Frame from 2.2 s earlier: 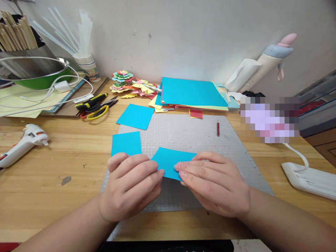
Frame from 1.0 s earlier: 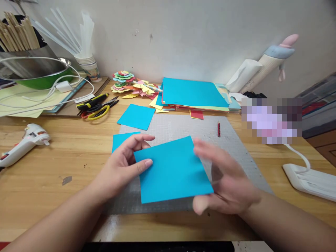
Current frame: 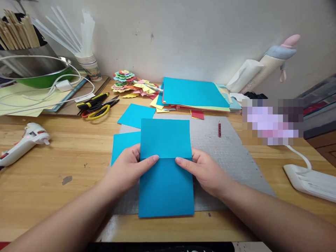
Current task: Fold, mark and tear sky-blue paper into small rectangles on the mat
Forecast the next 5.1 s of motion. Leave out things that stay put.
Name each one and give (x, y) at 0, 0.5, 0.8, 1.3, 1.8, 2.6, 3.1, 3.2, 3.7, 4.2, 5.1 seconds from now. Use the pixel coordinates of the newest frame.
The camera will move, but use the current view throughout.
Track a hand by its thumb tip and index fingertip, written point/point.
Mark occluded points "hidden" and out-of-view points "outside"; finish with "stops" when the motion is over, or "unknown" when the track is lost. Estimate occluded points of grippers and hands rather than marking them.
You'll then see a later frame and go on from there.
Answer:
creased sky-blue paper piece: (166, 168) (174, 188) (172, 189) (166, 202) (160, 192) (161, 214) (171, 196) (175, 191) (181, 174) (166, 161) (186, 173)
left hand: (161, 156)/(163, 148) (155, 158)/(158, 157) (160, 160)/(156, 161) (164, 177)/(162, 179) (162, 163)/(153, 173) (159, 181)/(160, 187) (147, 174)/(145, 180) (146, 173)/(143, 178) (166, 191)/(168, 148) (146, 146)/(151, 148) (164, 164)/(170, 150)
right hand: (176, 160)/(166, 153) (178, 161)/(177, 161) (182, 167)/(177, 166) (171, 175)/(172, 177) (187, 170)/(186, 171) (168, 184)/(172, 190) (175, 165)/(180, 174) (179, 161)/(184, 170) (185, 145)/(190, 150) (184, 159)/(173, 136) (196, 147)/(191, 136)

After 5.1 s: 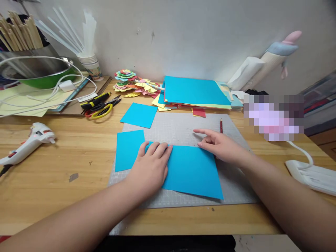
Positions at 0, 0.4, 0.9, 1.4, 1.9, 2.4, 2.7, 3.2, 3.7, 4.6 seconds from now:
creased sky-blue paper piece: (189, 169) (190, 171) (191, 170) (181, 148) (173, 126) (139, 115) stops
small sky-blue paper rectangle: hidden hidden hidden (160, 168) (155, 165) (155, 165) (155, 166) (151, 165) (140, 143) (101, 141)
small sky-blue paper rectangle: (129, 149) (129, 149) (129, 149) (129, 149) (129, 149) (129, 149) (128, 153) (132, 169) (125, 149) (93, 135)
large sky-blue paper sheet: (195, 91) (195, 91) (195, 91) (195, 91) (195, 91) (195, 91) (195, 91) (195, 91) (195, 91) (194, 58)
left hand: (167, 161)/(172, 148) (168, 160)/(173, 146) (166, 159)/(169, 144) (165, 158)/(169, 144) (128, 130)/(124, 119) (122, 126)/(122, 116) (136, 142)/(126, 132) (143, 145)/(147, 142) (131, 136)/(129, 121) (105, 123)/(94, 111)
right hand: (198, 144)/(192, 133) (202, 151)/(194, 137) (210, 165)/(209, 150) unknown

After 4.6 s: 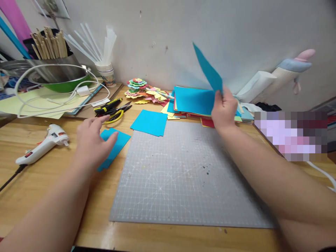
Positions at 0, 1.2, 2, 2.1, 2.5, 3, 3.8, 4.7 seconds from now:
small sky-blue paper rectangle: (113, 146) (106, 150) stops
small sky-blue paper rectangle: (106, 140) (94, 152) stops
large sky-blue paper sheet: (209, 71) (215, 187) (197, 191) (196, 190) (194, 183) (179, 178) (177, 175) (180, 175)
short red pencil: (233, 139) (233, 139) (233, 130) (236, 128) (226, 240) (208, 241) (201, 232) (207, 235)
left hand: (119, 129)/(109, 116) (177, 223)/(193, 209) (150, 228)/(159, 214) (152, 232)/(160, 212) (156, 235)/(158, 221) (115, 231)/(125, 218) (113, 232)/(123, 216) (121, 233)/(129, 218)

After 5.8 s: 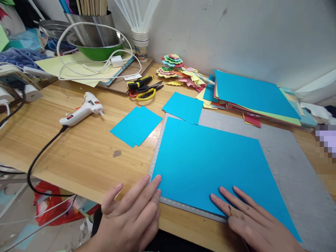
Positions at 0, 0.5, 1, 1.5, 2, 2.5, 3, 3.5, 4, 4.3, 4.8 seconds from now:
large sky-blue paper sheet: (213, 168) (213, 168) (220, 169) stops
short red pencil: (239, 230) (249, 237) (320, 170) (291, 154) (293, 153) (292, 154) (295, 156) stops
left hand: (158, 206)/(163, 194) (175, 180)/(176, 160) (175, 181)/(177, 159) (175, 181)/(177, 159) (173, 178)/(176, 159) (159, 181)/(169, 156) (159, 181)/(169, 154) stops
right hand: (229, 226)/(212, 215) (234, 226)/(220, 213) (277, 154)/(284, 156) (258, 150)/(276, 151) (257, 149)/(275, 150) (258, 148)/(275, 149) (261, 148)/(276, 148) stops

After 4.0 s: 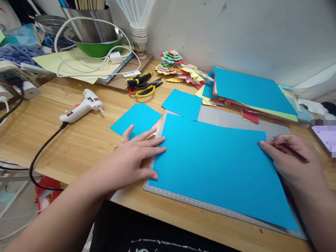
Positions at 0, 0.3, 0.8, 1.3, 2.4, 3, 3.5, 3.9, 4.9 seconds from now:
large sky-blue paper sheet: (218, 165) (218, 165) (218, 165) (218, 165) (211, 159) stops
short red pencil: (292, 151) (292, 151) (292, 151) (291, 151) hidden (239, 217) (236, 214) (235, 214) (238, 215)
left hand: (158, 175)/(168, 150) (159, 175)/(168, 150) (160, 177)/(167, 148) (160, 176)/(168, 149) (178, 185)/(168, 152) (178, 183)/(168, 152) (177, 183)/(168, 151) (178, 183)/(168, 151) (175, 181)/(168, 151)

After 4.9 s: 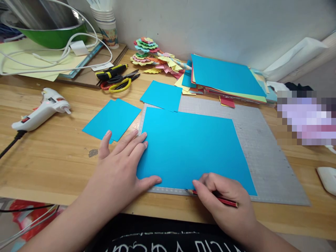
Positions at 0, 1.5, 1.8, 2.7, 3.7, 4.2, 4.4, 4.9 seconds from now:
short red pencil: (215, 198) (213, 198) (213, 194) (153, 121) stops
right hand: (194, 182)/(213, 203) (194, 182)/(215, 203) (194, 177)/(210, 197) (135, 118)/(153, 126) (138, 121)/(153, 127) (139, 120)/(154, 125) stops

